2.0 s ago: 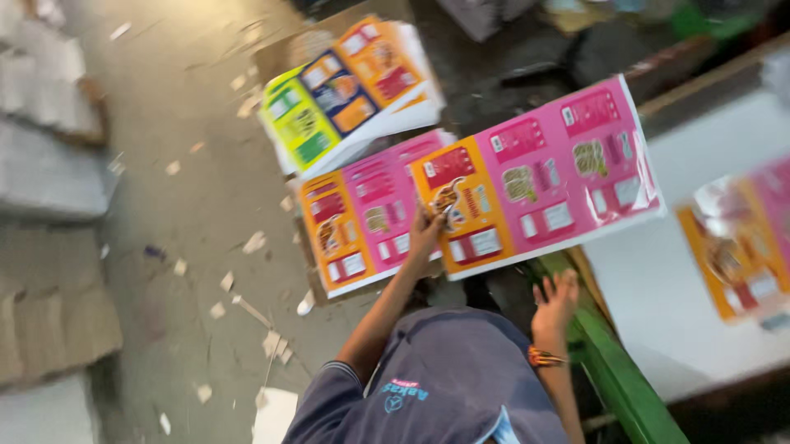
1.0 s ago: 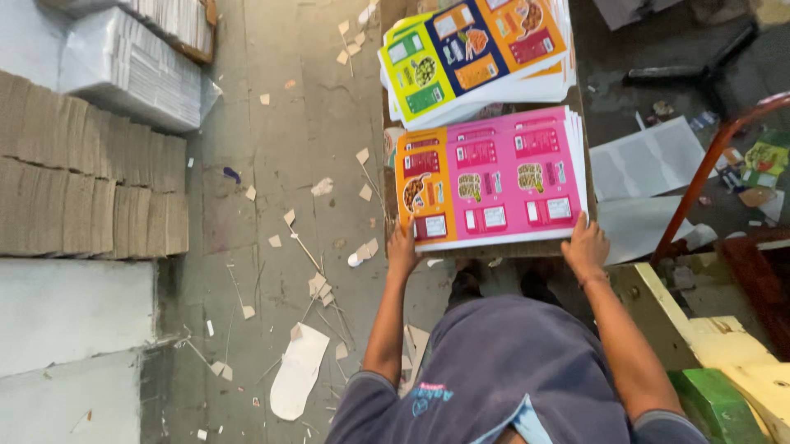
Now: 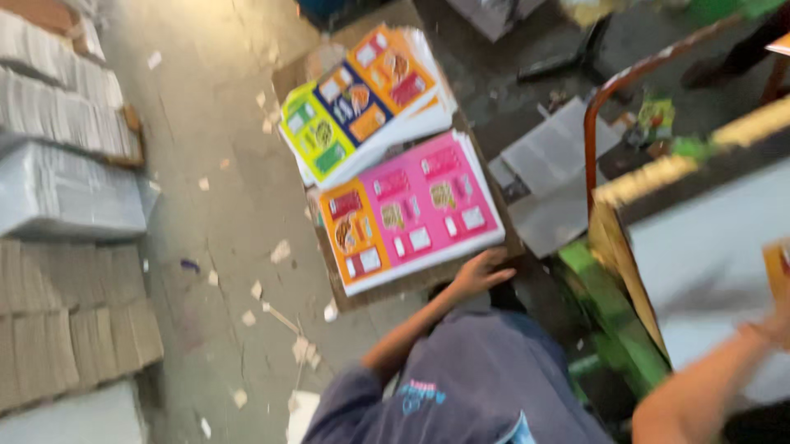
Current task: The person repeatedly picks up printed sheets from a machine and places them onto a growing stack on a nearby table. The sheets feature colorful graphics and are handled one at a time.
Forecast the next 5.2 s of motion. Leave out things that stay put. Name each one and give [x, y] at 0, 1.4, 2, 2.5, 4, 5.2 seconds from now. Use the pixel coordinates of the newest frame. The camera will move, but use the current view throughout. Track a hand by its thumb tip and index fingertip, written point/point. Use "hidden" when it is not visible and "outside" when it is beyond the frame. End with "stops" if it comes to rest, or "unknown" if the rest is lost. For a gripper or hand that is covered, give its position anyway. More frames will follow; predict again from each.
pink and orange printed sheet: [779, 271] [406, 214] [412, 214] [412, 214] hidden hidden
pink and orange printed sheet: hidden hidden hidden [712, 237] [406, 210] [386, 200]
left hand: [515, 272]/[506, 247] [355, 256]/[324, 259] [496, 266]/[501, 243] [563, 237]/[566, 227] [381, 248]/[369, 240] [422, 215]/[405, 198]
right hand: [762, 253]/[789, 231] [496, 225]/[508, 220] [648, 359]/[649, 364] [678, 260]/[653, 239] [503, 220]/[516, 211] [579, 246]/[569, 251]

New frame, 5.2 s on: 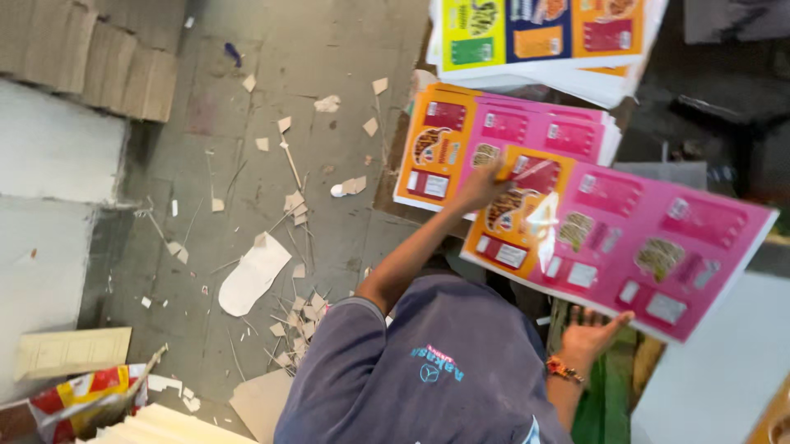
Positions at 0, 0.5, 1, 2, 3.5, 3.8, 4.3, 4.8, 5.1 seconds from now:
pink and orange printed sheet: [605, 241] [510, 176] [505, 170] [504, 166] hidden hidden hidden hidden hidden
pink and orange printed sheet: hidden hidden hidden outside [518, 157] [551, 174] [715, 222] [715, 222] hidden
pink and orange printed sheet: hidden hidden hidden hidden hidden hidden outside [587, 256] [519, 180]
left hand: [523, 179]/[520, 150] [446, 140]/[414, 110] [461, 218]/[470, 196] [600, 305]/[606, 268] [458, 154]/[420, 119] [463, 153]/[429, 116] [592, 321]/[606, 296] [509, 195]/[508, 165] [440, 155]/[424, 128]
right hand: [629, 308]/[612, 303] [564, 232]/[571, 236] [561, 230]/[589, 226] [776, 366]/outside [546, 245]/[587, 230] [554, 239]/[598, 225] outside [599, 342]/[584, 339] [594, 243]/[608, 246]

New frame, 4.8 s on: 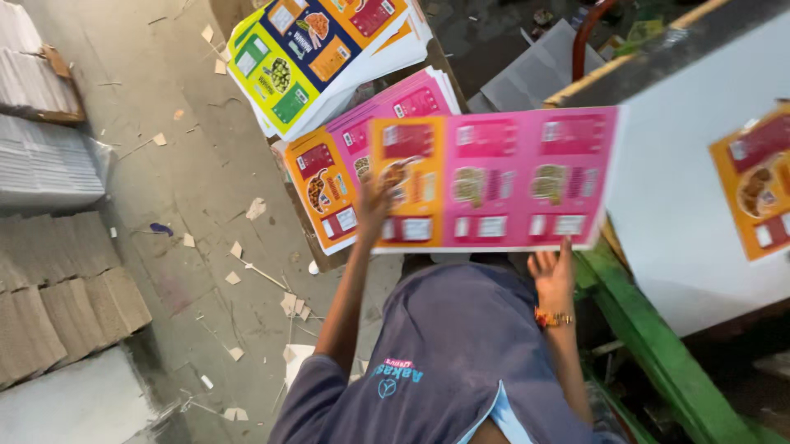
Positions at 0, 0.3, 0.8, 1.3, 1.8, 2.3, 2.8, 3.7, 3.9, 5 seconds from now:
pink and orange printed sheet: [488, 183] [393, 167] [387, 172] [392, 174] [385, 167] [385, 167] hidden hidden hidden hidden
pink and orange printed sheet: [759, 183] [759, 183] [759, 183] [759, 183] [759, 183] [564, 108] [386, 173] [388, 169] [390, 171] hidden
pink and orange printed sheet: hidden hidden hidden hidden hidden outside hidden hidden hidden [417, 172]
left hand: [394, 184]/[375, 163] [324, 195]/[296, 185] [331, 202]/[299, 197] [440, 116]/[411, 96] [437, 102]/[416, 80] [481, 171]/[478, 151] [321, 196]/[288, 181] [357, 251]/[323, 213] [355, 253]/[319, 216] [336, 222]/[321, 213]
right hand: [563, 235]/[554, 241] [492, 165]/[504, 159] [491, 194]/[510, 187] [456, 198]/[449, 207] [637, 241]/[641, 226] [557, 228]/[541, 217] [486, 162]/[494, 157] [480, 191]/[492, 168] [471, 206]/[491, 171] [532, 192]/[538, 192]

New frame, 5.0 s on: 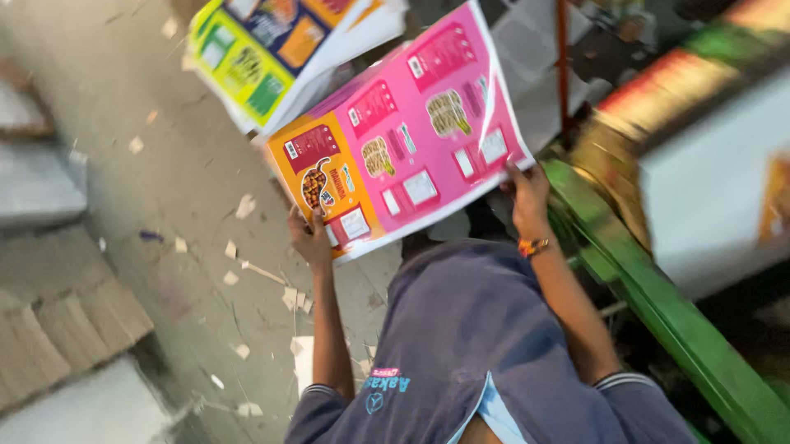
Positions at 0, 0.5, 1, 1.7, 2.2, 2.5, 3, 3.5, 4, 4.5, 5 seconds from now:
pink and orange printed sheet: [395, 148] [364, 143] [369, 145] [350, 149] [350, 149] hidden hidden hidden hidden hidden hidden
pink and orange printed sheet: [778, 197] hidden hidden [782, 135] [476, 130] [373, 157] [364, 156] [367, 157] [358, 151] [358, 151] hidden
pink and orange printed sheet: hidden hidden hidden hidden [727, 161] [727, 161] [727, 161] [727, 161] [727, 161] [550, 103] [360, 152]
left hand: [319, 207]/[303, 200] [301, 187]/[276, 183] [327, 206]/[290, 195] [402, 205]/[381, 186] [389, 163]/[368, 155] [307, 188]/[278, 181] [310, 188]/[271, 195] [394, 211]/[381, 181] [384, 211]/[377, 176] [466, 151]/[453, 133] [323, 201]/[290, 203]
right hand: [511, 157]/[517, 156] [458, 141]/[472, 132] [451, 148]/[467, 122] [759, 118]/outside [562, 182]/[549, 184] [475, 130]/[487, 120] [451, 136]/[465, 122] [491, 176]/[499, 160] outside [584, 186]/[560, 182] [467, 132]/[475, 124]

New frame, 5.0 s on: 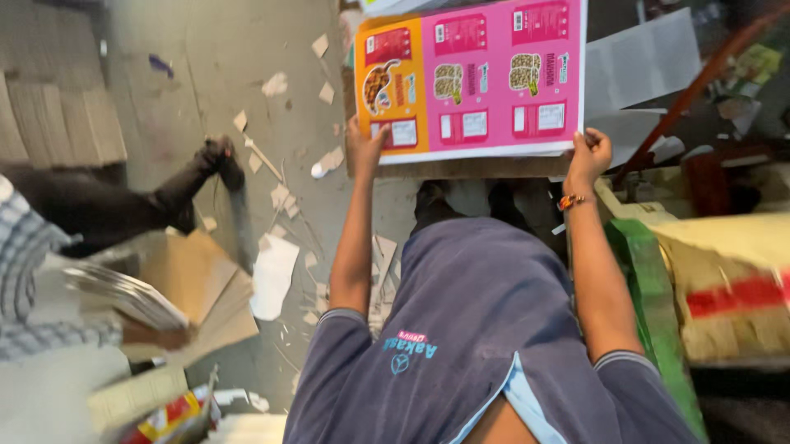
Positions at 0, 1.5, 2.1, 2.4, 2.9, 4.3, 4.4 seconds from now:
pink and orange printed sheet: hidden outside [532, 123] [473, 86] [471, 82] [481, 73] [481, 73]
pink and orange printed sheet: hidden hidden outside hidden hidden [666, 158] [577, 163]
left hand: [397, 116]/[359, 100] [620, 239]/[626, 207] [424, 120]/[406, 105] [392, 94]/[359, 76] [451, 161]/[435, 117] [570, 136]/[569, 128] [529, 128]/[519, 109]
right hand: [579, 123]/[592, 118] outside [635, 186]/[633, 183] [569, 116]/[587, 111] [569, 137]/[595, 132] [655, 257]/[620, 246] [642, 248]/[608, 234]

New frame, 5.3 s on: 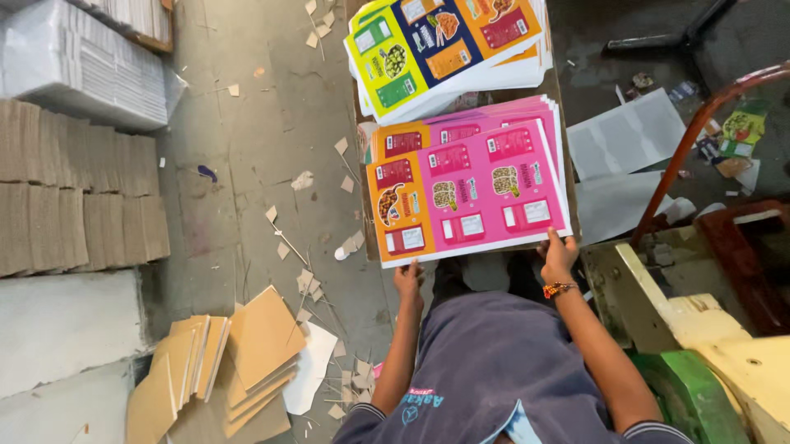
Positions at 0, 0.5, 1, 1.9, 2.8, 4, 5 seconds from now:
pink and orange printed sheet: [463, 194] [460, 180] [463, 178] hidden hidden hidden hidden
pink and orange printed sheet: hidden hidden outside [475, 184] [463, 178] [446, 171] hidden
pink and orange printed sheet: hidden hidden hidden hidden hidden [631, 215] [468, 174]
left hand: [416, 246]/[412, 246] [411, 230]/[408, 232] [404, 227]/[400, 234] [385, 193]/[376, 180] [411, 200]/[378, 179] [517, 190]/[500, 167] [420, 255]/[391, 213]
right hand: [550, 215]/[553, 218] [560, 245]/[561, 245] outside [581, 229]/[589, 226] [545, 237]/[563, 215] [642, 309]/[626, 301] [532, 227]/[570, 204]

